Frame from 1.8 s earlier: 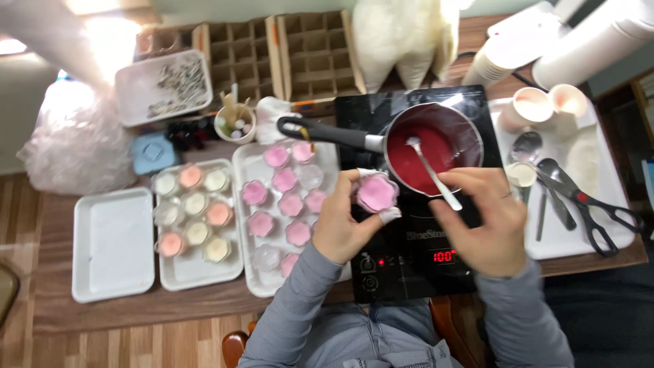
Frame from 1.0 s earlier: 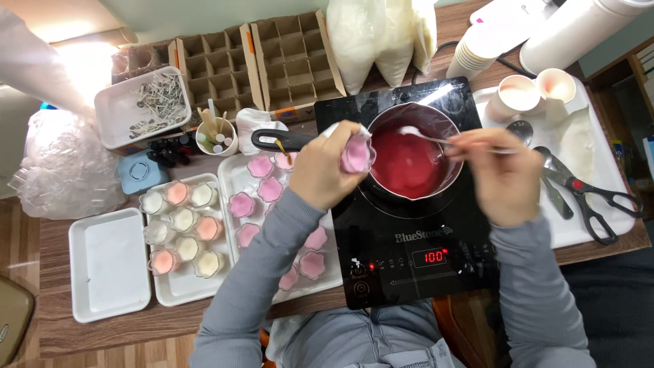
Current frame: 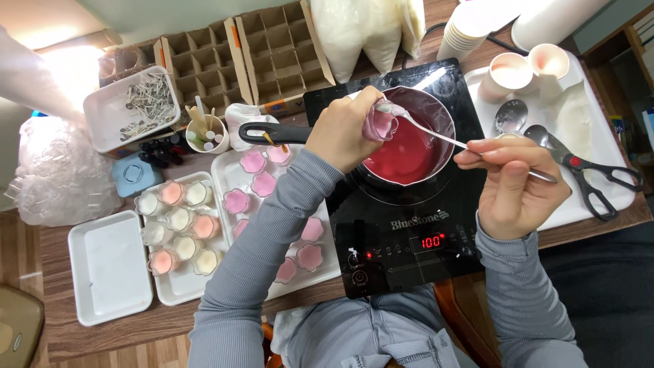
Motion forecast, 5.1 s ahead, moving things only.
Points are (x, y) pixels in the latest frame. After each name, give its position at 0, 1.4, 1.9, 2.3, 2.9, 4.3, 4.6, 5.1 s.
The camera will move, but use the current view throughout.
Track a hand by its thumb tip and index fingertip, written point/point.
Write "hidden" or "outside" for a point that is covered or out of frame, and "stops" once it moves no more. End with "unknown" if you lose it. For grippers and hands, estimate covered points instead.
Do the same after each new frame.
flower-shaped glass cup of pink wax: (380, 123) (369, 121) (373, 127) (373, 130) (369, 141) (365, 118) (362, 118) (370, 126)
long metal spoon: (465, 146) (449, 156) (481, 162) (437, 174) (464, 151) (411, 167) (418, 163) (455, 120)
left hand: (391, 125)/(379, 101) (368, 136)/(362, 93) (377, 139)/(371, 105) (379, 139)/(371, 108) (374, 156)/(375, 126) (377, 140)/(375, 112) (376, 144)/(375, 121) (380, 150)/(378, 121)
right hand: (519, 159)/(490, 154) (465, 153)/(459, 153) (559, 188)/(531, 169) (465, 195)/(458, 182) (513, 150)/(490, 145) (422, 188)/(421, 176) (436, 183)/(430, 173) (503, 116)/(475, 115)

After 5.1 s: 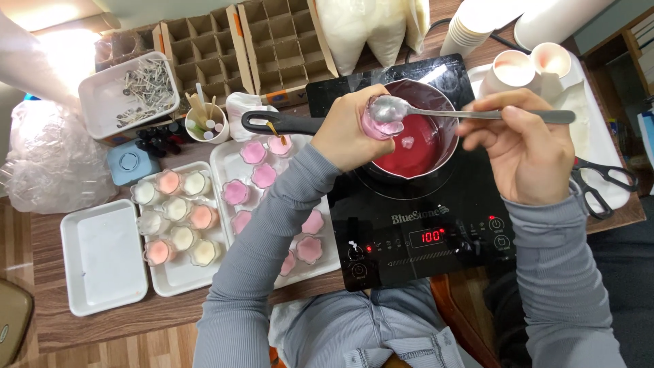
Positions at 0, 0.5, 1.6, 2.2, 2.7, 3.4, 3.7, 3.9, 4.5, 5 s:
flower-shaped glass cup of pink wax: (382, 120) (385, 127) (389, 109) (385, 104) (385, 110) (381, 117) (383, 118) (385, 115) (390, 102) (393, 103)
long metal spoon: (470, 114) (475, 120) (481, 119) (470, 156) (442, 145) (481, 113) (480, 107) (479, 104) (471, 102) (455, 144)
left hand: (392, 144)/(390, 114) (393, 151)/(398, 121) (378, 105)/(379, 86) (390, 117)/(379, 92) (386, 115)/(375, 90) (385, 127)/(382, 101) (391, 135)/(389, 104) (388, 131)/(388, 100) (401, 115)/(393, 83) (382, 102)/(381, 82)
right hand: (520, 112)/(491, 110) (507, 99)/(476, 117) (502, 100)/(474, 112) (465, 159)/(464, 138) (438, 147)/(433, 138) (485, 104)/(464, 112) (489, 99)/(469, 103) (491, 95)/(470, 100) (496, 89)/(469, 97) (443, 132)/(439, 130)

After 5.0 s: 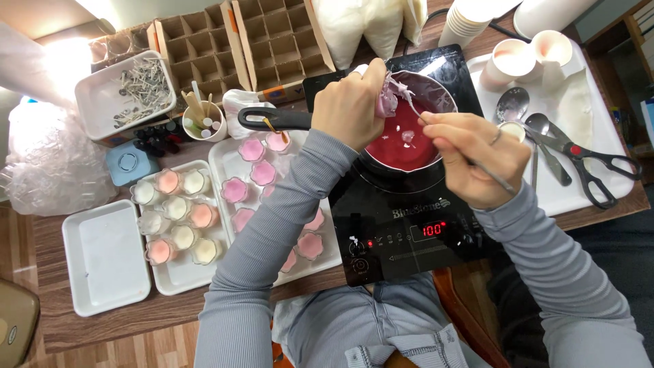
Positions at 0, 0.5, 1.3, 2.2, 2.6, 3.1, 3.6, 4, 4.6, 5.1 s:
flower-shaped glass cup of pink wax: (386, 100) (378, 104) (380, 103) (388, 97) (384, 97) (363, 106) (353, 117) (352, 120) (352, 116) (357, 112)
long metal spoon: (448, 139) (470, 107) (467, 93) (466, 95) (469, 90) (445, 127) (410, 119) (442, 138) (414, 126) (454, 102)
left hand: (375, 100)/(373, 79) (365, 102)/(368, 77) (372, 109)/(374, 75) (373, 74)/(373, 70) (368, 80)/(371, 65) (374, 116)/(350, 85) (369, 128)/(343, 100) (369, 132)/(343, 102) (387, 129)/(344, 105) (388, 129)/(343, 103)
right hand: (435, 128)/(431, 126) (471, 94)/(450, 100) (480, 80)/(458, 88) (483, 77)/(465, 87) (483, 73)/(466, 83) (438, 129)/(442, 122) (428, 117)/(420, 110) (464, 117)/(452, 124) (429, 108)/(416, 115) (475, 80)/(464, 97)

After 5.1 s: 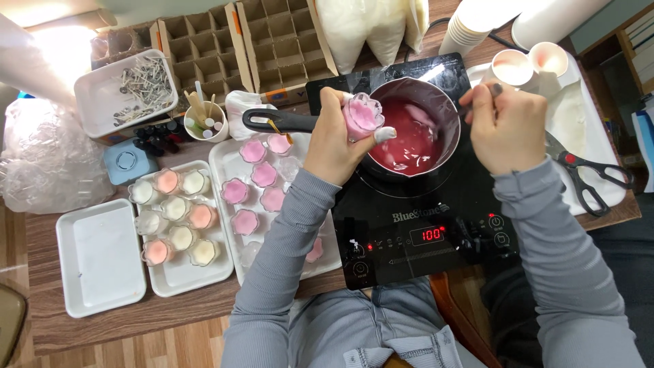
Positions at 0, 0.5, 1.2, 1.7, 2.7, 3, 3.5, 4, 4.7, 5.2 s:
flower-shaped glass cup of pink wax: (363, 114) (356, 105) (349, 102) (359, 107) (355, 108) (356, 106) (356, 104) (362, 105) stops
long metal spoon: (457, 106) (427, 141) (427, 137) (430, 112) (421, 139) (465, 118) (424, 138) (442, 104) (449, 104) (448, 136)
left hand: (393, 132)/(349, 105) (382, 123)/(348, 86) (373, 120)/(341, 83) (378, 125)/(353, 87) (361, 128)/(348, 86) (363, 126)/(350, 85) (362, 125)/(348, 82) (380, 125)/(357, 83) (376, 126)/(355, 83) (369, 128)/(354, 83)
right hand: (478, 86)/(467, 102) (442, 120)/(428, 131) (444, 117)/(429, 127) (446, 97)/(437, 105) (441, 120)/(427, 126) (484, 89)/(470, 107) (446, 118)/(429, 127) (456, 87)/(446, 98) (462, 91)/(452, 101) (457, 113)/(447, 124)

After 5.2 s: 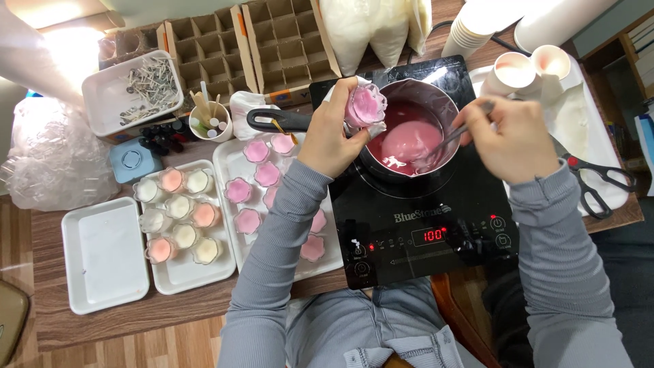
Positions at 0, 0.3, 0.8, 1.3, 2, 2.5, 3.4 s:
flower-shaped glass cup of pink wax: (366, 106) (367, 106) (366, 108) (366, 109) (366, 109) (368, 112) (379, 119)
long metal spoon: (454, 136) (441, 107) (457, 131) (415, 133) (444, 129) (465, 135) (448, 159)
left hand: (375, 127)/(360, 82) (377, 128)/(361, 83) (370, 129)/(360, 85) (371, 130)/(360, 84) (370, 129)/(360, 85) (374, 133)/(364, 88) (389, 137)/(381, 98)
right hand: (462, 113)/(453, 124) (456, 89)/(447, 97) (468, 107)/(460, 119) (432, 121)/(421, 122) (446, 120)/(442, 120) (468, 129)/(458, 122) (459, 173)/(455, 157)

